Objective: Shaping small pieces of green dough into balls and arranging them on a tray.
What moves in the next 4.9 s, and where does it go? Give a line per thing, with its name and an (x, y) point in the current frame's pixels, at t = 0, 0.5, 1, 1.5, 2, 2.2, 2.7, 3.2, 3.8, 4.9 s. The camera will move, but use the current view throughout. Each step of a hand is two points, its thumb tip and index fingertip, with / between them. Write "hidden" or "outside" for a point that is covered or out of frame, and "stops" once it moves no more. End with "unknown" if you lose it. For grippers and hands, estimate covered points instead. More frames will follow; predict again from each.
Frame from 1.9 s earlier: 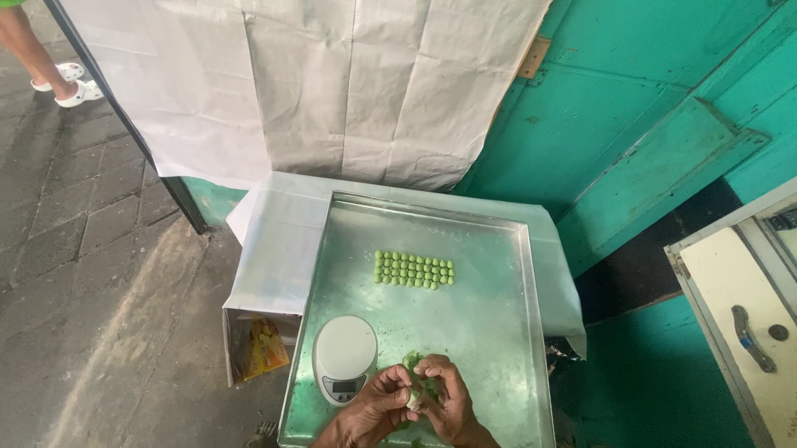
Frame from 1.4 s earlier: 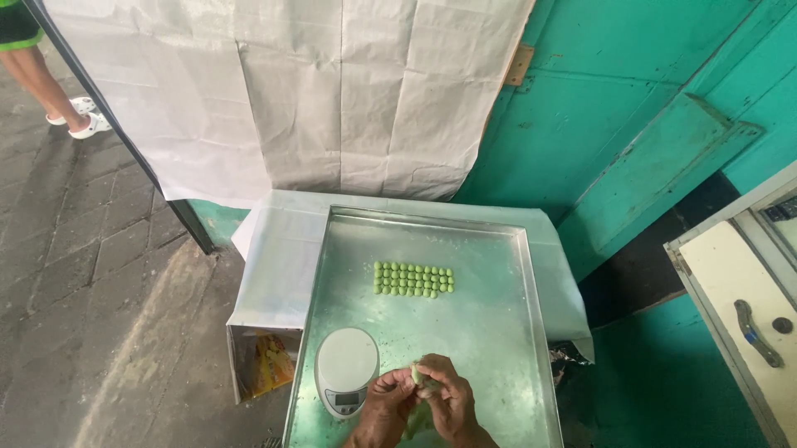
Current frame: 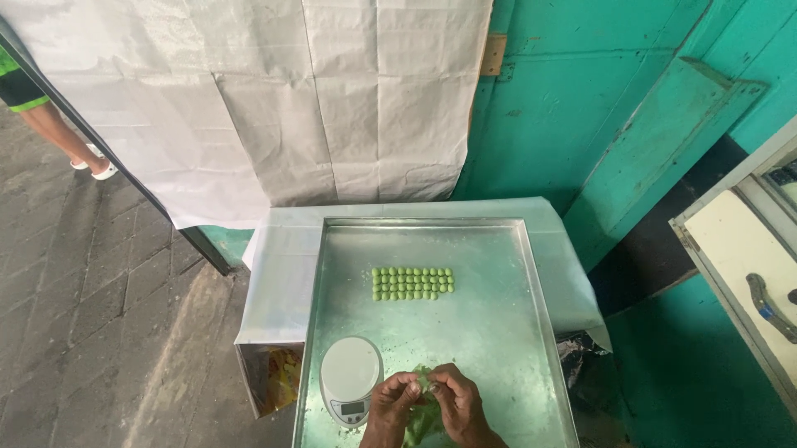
left hand: (419, 381)/(425, 382) (411, 386)/(421, 381) (404, 383)/(409, 398) (400, 383)/(414, 399) (400, 381)/(401, 408) (408, 387)/(410, 403) (408, 382)/(408, 394) (408, 384)/(406, 390) (398, 379)/(401, 403) (407, 384)/(411, 400)
right hand: (434, 382)/(426, 384) (426, 385)/(422, 383) (419, 389)/(417, 387) (412, 389)/(412, 389) (418, 390)/(414, 389) (422, 390)/(421, 384) (416, 388)/(413, 389) (419, 395)/(415, 377) (420, 382)/(414, 384) (427, 383)/(423, 381)

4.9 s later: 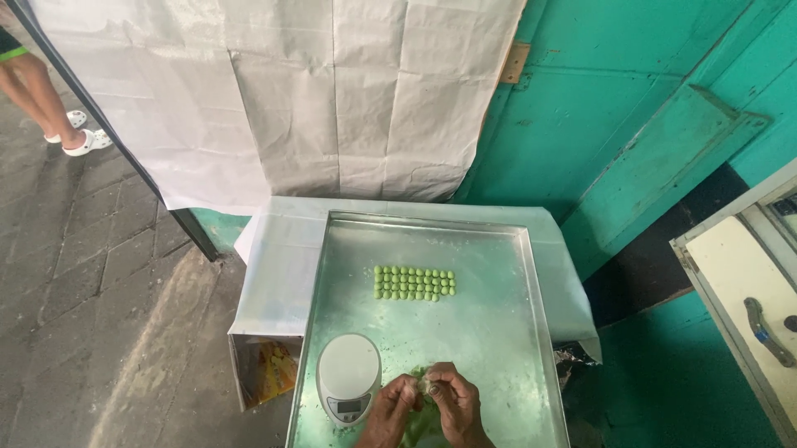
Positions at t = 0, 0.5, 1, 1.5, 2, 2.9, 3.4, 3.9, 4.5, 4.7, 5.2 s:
small piece of green dough: (425, 386) (427, 393) (424, 394) (417, 398) (412, 395) (419, 384) (424, 396) (426, 387) (426, 390) (422, 394) (411, 395)
left hand: (415, 385)/(416, 402) (422, 382)/(417, 401) (423, 398)/(421, 393) (410, 382)/(410, 407) (402, 380)/(409, 407) (419, 386)/(428, 379) (418, 382)/(432, 397) (421, 382)/(420, 397) stops
right hand: (432, 386)/(427, 383) (429, 399)/(425, 389) (426, 391)/(428, 394) (412, 403)/(415, 393) (419, 389)/(411, 389) (426, 379)/(412, 388) (424, 397)/(418, 383) (428, 395)/(431, 381) (428, 390)/(421, 384) (420, 402)/(427, 397) (418, 404)/(407, 383)

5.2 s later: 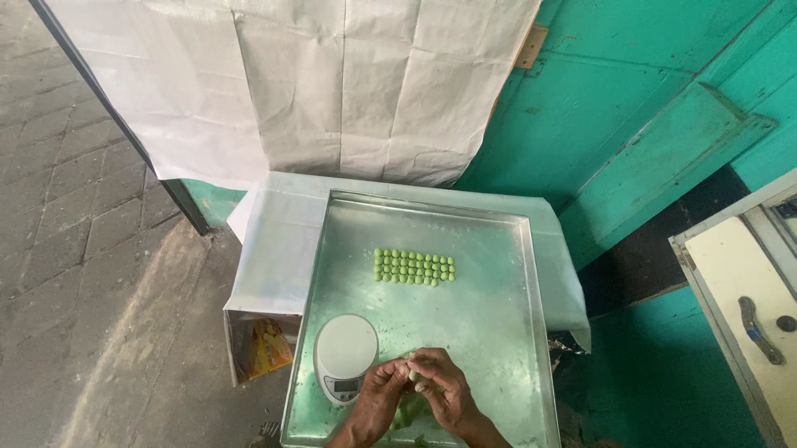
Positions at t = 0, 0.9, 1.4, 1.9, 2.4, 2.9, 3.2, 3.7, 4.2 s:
small piece of green dough: (413, 375) (422, 362) (430, 371) (433, 369) (432, 377) (417, 371) (416, 374) (409, 371) (416, 376)
left hand: (410, 364)/(422, 379) (422, 367)/(422, 365) (424, 368)/(421, 384) (430, 365)/(427, 381) (430, 368)/(436, 387) (409, 374)/(412, 393) (409, 368)/(406, 386) (403, 366)/(413, 375) (410, 367)/(414, 386)
right hand: (420, 383)/(409, 363) (425, 369)/(425, 360) (434, 372)/(423, 368) (434, 374)/(426, 360) (426, 384)/(434, 370) (424, 372)/(418, 371) (416, 380)/(416, 362) (418, 374)/(410, 366) (420, 374)/(414, 370)

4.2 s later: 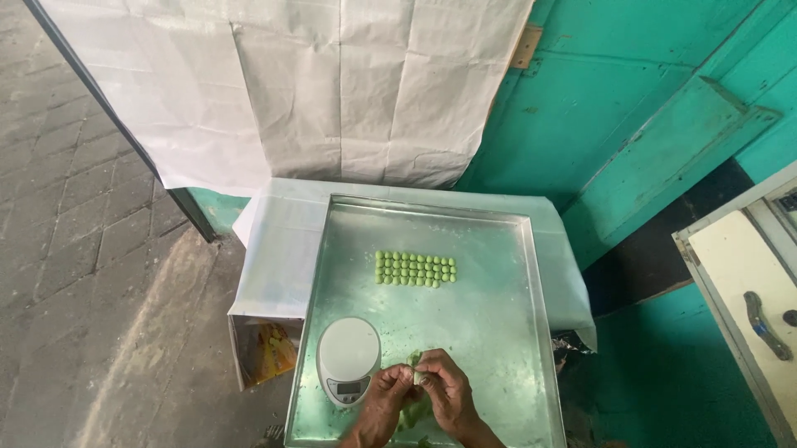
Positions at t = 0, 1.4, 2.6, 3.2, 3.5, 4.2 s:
small piece of green dough: (418, 377) (430, 367) (427, 343) (429, 357) (432, 372) (406, 372)
left hand: (413, 368)/(417, 387) (427, 372)/(431, 363) (429, 358)/(425, 332) (437, 362)/(438, 347) (399, 347)/(402, 334) (408, 367)/(413, 342)
right hand: (423, 375)/(417, 371) (431, 369)/(429, 363) (431, 351)/(434, 339) (434, 360)/(436, 355) (435, 374)/(433, 365) (415, 387)/(415, 371)

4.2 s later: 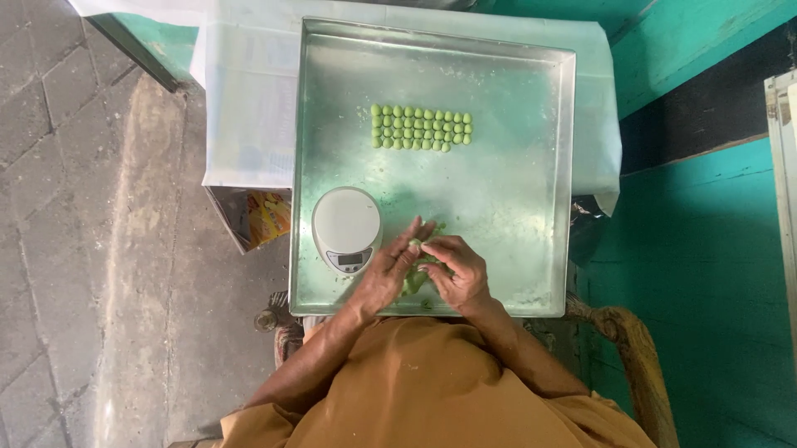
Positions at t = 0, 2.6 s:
left hand: (417, 243)/(422, 215) (395, 249)/(416, 166)
right hand: (423, 260)/(424, 244) (451, 326)/(465, 228)

